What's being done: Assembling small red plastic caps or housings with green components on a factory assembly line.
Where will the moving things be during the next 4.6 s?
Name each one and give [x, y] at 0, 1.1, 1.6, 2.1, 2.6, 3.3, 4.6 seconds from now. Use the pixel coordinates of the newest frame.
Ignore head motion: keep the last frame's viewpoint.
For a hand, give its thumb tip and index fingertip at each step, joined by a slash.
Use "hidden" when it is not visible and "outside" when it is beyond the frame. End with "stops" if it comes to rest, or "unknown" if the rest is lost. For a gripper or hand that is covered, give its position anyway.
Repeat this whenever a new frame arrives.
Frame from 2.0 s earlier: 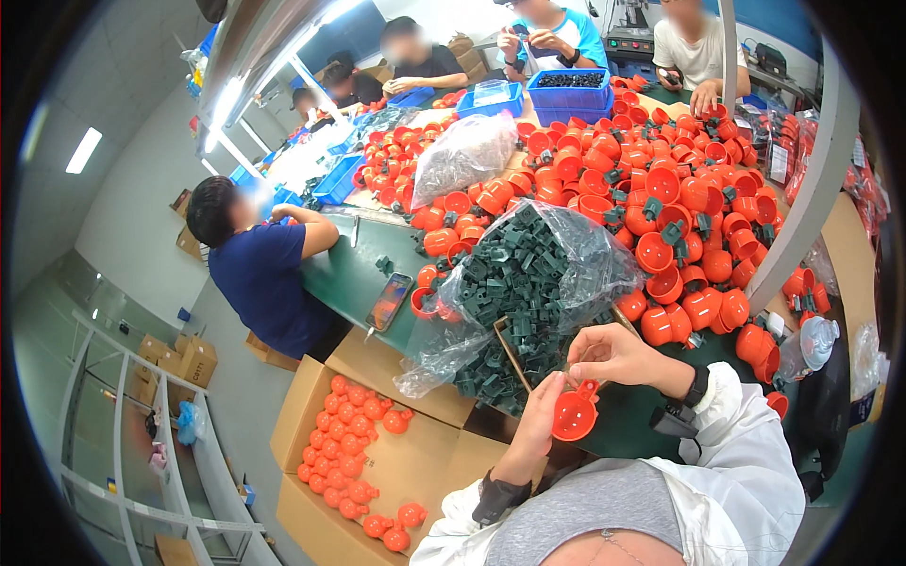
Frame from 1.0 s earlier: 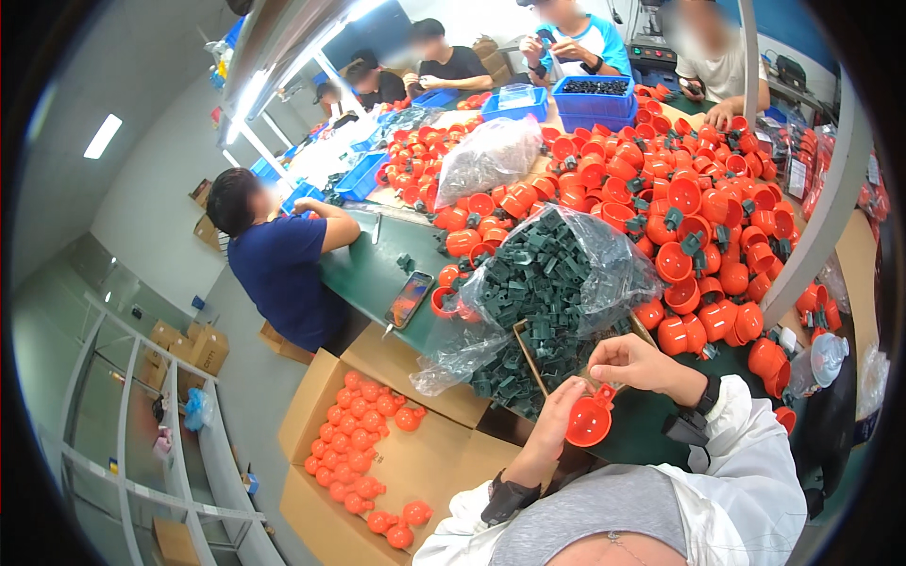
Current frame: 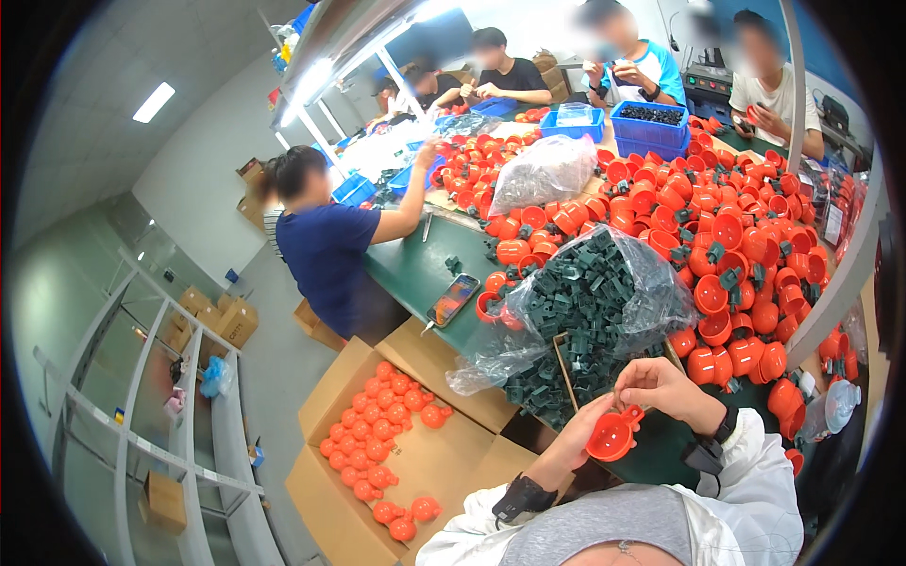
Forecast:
red plastic cup: [612, 436] [609, 428] [610, 428] [577, 431] [572, 415] [593, 421] [586, 430]
dark green plastic clip: hidden hidden hidden hidden [612, 360] [623, 370] [610, 412]
left hand: [611, 395]/[629, 404] [599, 395]/[609, 407] [601, 393]/[615, 392] [566, 401]/[584, 394] [560, 399]/[576, 387] [578, 401]/[599, 391] [566, 405]/[591, 407]
right hand: [625, 399]/[621, 394] [636, 407]/[629, 398] [637, 402]/[634, 392] [599, 386]/[584, 371] [617, 367]/[611, 351] [639, 372]/[637, 359] [617, 423]/[594, 403]

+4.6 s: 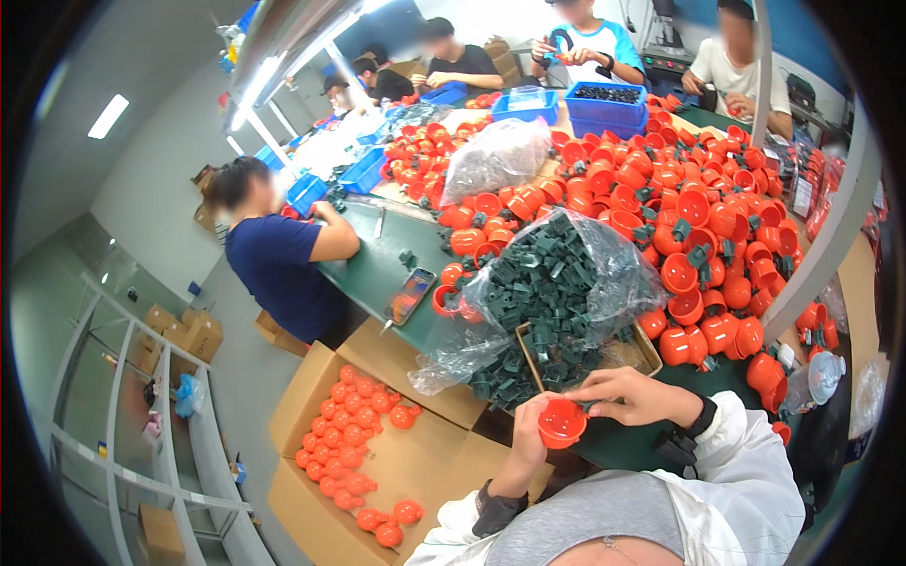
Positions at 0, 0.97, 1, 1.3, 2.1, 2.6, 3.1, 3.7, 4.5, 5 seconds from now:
red plastic cup: [561, 423] [526, 409] [530, 409] [638, 268] hidden hidden hidden hidden hidden hidden
red plastic cup: [402, 416] [402, 416] [402, 416] [402, 416] [408, 413] [434, 406] [530, 414] [546, 424] [565, 417] [566, 430]
dark green plastic clip: [585, 403] [560, 415] [562, 415] hidden hidden hidden hidden hidden hidden hidden
left hand: [538, 399]/[564, 398] [545, 402]/[537, 392] [545, 404]/[537, 390] [431, 402]/[432, 394] [418, 415]/[400, 408] [405, 400]/[427, 391] [502, 394]/[529, 391] [522, 402]/[545, 399] [541, 400]/[558, 389] [548, 408]/[560, 395]
right hand: [593, 414]/[567, 396] [576, 420]/[551, 398] [579, 421]/[553, 400] [676, 293]/[664, 270] [601, 376]/[598, 370] [572, 407]/[578, 398] [569, 404]/[572, 400] [593, 386]/[594, 374] [668, 288]/[675, 281] [575, 403]/[572, 393]

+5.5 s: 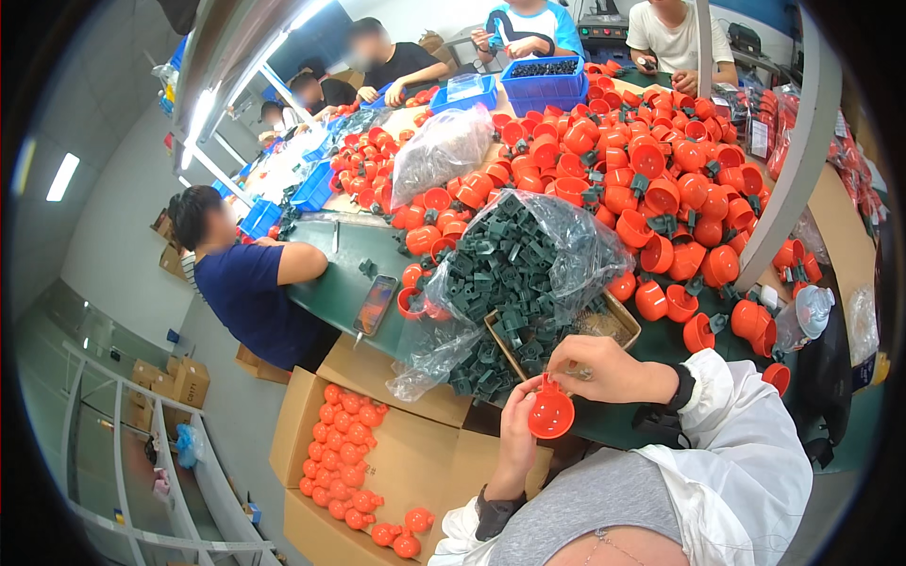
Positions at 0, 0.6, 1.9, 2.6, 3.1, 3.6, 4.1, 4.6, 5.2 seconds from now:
red plastic cup: [549, 413] [537, 414] [544, 413] [548, 408] [548, 409] [528, 410] [515, 417] [521, 413] [534, 406]
dark green plastic clip: hidden hidden hidden hidden hidden hidden hidden [533, 337] [574, 339]
left hand: [530, 393]/[543, 378] [518, 396]/[534, 383] [527, 395]/[537, 380] [529, 387]/[542, 372] [528, 389]/[543, 374] [508, 394]/[524, 373] [491, 401]/[517, 381] [497, 400]/[522, 379] [512, 395]/[535, 373]
right hand: [560, 381]/[556, 373] [567, 372]/[567, 368] [550, 386]/[548, 381] [562, 375]/[558, 371] [562, 381]/[556, 372] [574, 350]/[563, 335] [563, 359]/[547, 343] [558, 361]/[548, 351] [581, 336]/[563, 327]

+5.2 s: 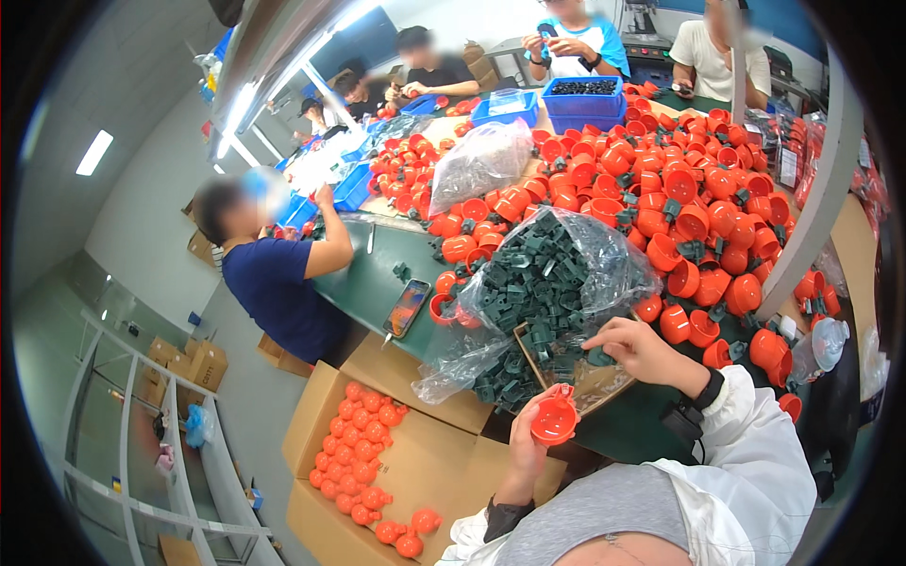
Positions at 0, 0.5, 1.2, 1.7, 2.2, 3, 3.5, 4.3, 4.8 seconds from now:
red plastic cup: [553, 419] [555, 416] [557, 417] [551, 427] [553, 408] [667, 142] hidden hidden hidden
red plastic cup: [425, 521] [425, 521] [425, 521] [425, 521] [425, 521] [425, 521] [394, 484] [526, 416] [549, 419]
dark green plastic clip: [599, 357] [589, 370] [575, 386] [582, 409] [582, 395] [692, 143] hidden hidden hidden
left hand: [533, 406]/[558, 387] [530, 398]/[559, 386] [533, 398]/[562, 389] [530, 402]/[558, 406] [574, 410]/[559, 388] [417, 509]/[400, 513] [417, 483]/[388, 478] [553, 427]/[505, 400] [575, 430]/[538, 391]
right hand: [605, 354]/[589, 344] [597, 381]/[578, 362] [591, 394]/[565, 377] [586, 422]/[561, 405] [584, 415]/[565, 394] [688, 186]/[685, 160] [606, 381]/[608, 377] [565, 404]/[563, 401] [579, 394]/[583, 388]

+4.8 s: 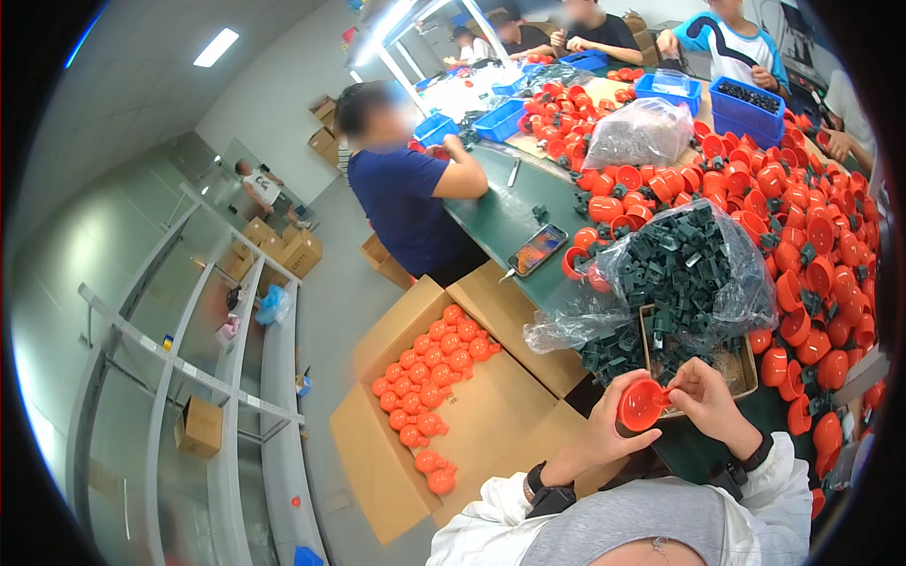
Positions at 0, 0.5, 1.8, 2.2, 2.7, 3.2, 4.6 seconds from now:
red plastic cup: [641, 405] [636, 437] [628, 439] [653, 426] [673, 418] [676, 410] [674, 411]
left hand: [655, 425]/[640, 374] [640, 422]/[640, 419] [635, 415]/[637, 418] [658, 385]/[666, 390] [676, 372]/[685, 392] [682, 368]/[692, 384] [675, 366]/[685, 386]
right hand: [671, 392]/[678, 388] [665, 412]/[664, 402] [675, 368]/[688, 369] [681, 368]/[679, 362] [681, 380]/[680, 379] [692, 370]/[688, 369] [695, 365]/[694, 362]

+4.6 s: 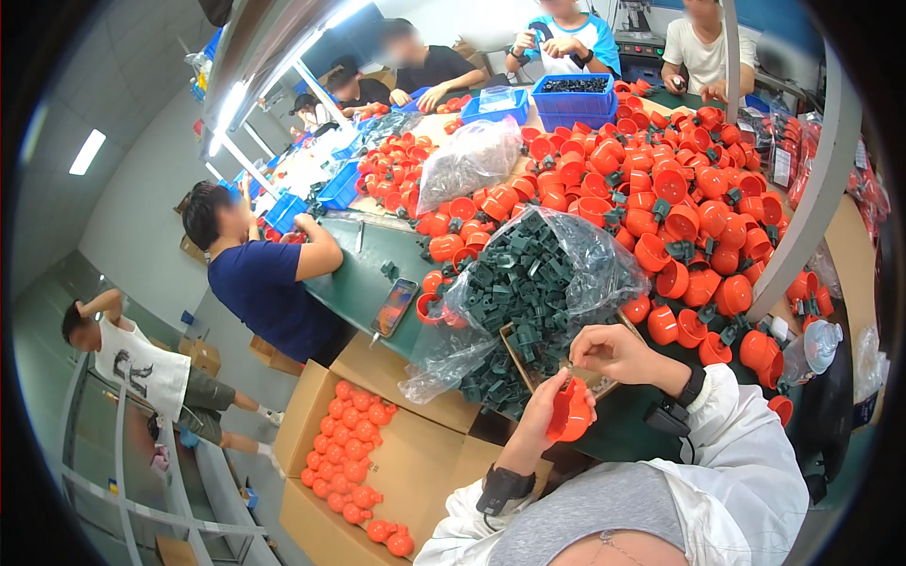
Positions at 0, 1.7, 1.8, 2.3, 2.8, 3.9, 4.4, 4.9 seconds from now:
red plastic cup: [571, 413] [578, 395] [581, 398] [550, 408] [521, 415] [549, 416] stops
dark green plastic clip: hidden hidden hidden hidden [520, 338] [572, 377] [572, 385] [575, 397]
left hand: [561, 370]/[580, 383] [567, 376]/[569, 360] [571, 379]/[574, 362] [536, 392]/[536, 367] [501, 404]/[514, 381] [526, 395]/[552, 386] stops
right hand: [580, 362]/[577, 361] [595, 367]/[586, 355] [590, 371]/[582, 359] [554, 377]/[547, 367] [524, 352]/[529, 329] [587, 387]/[560, 371] [589, 394]/[559, 378] [577, 418]/[555, 402]

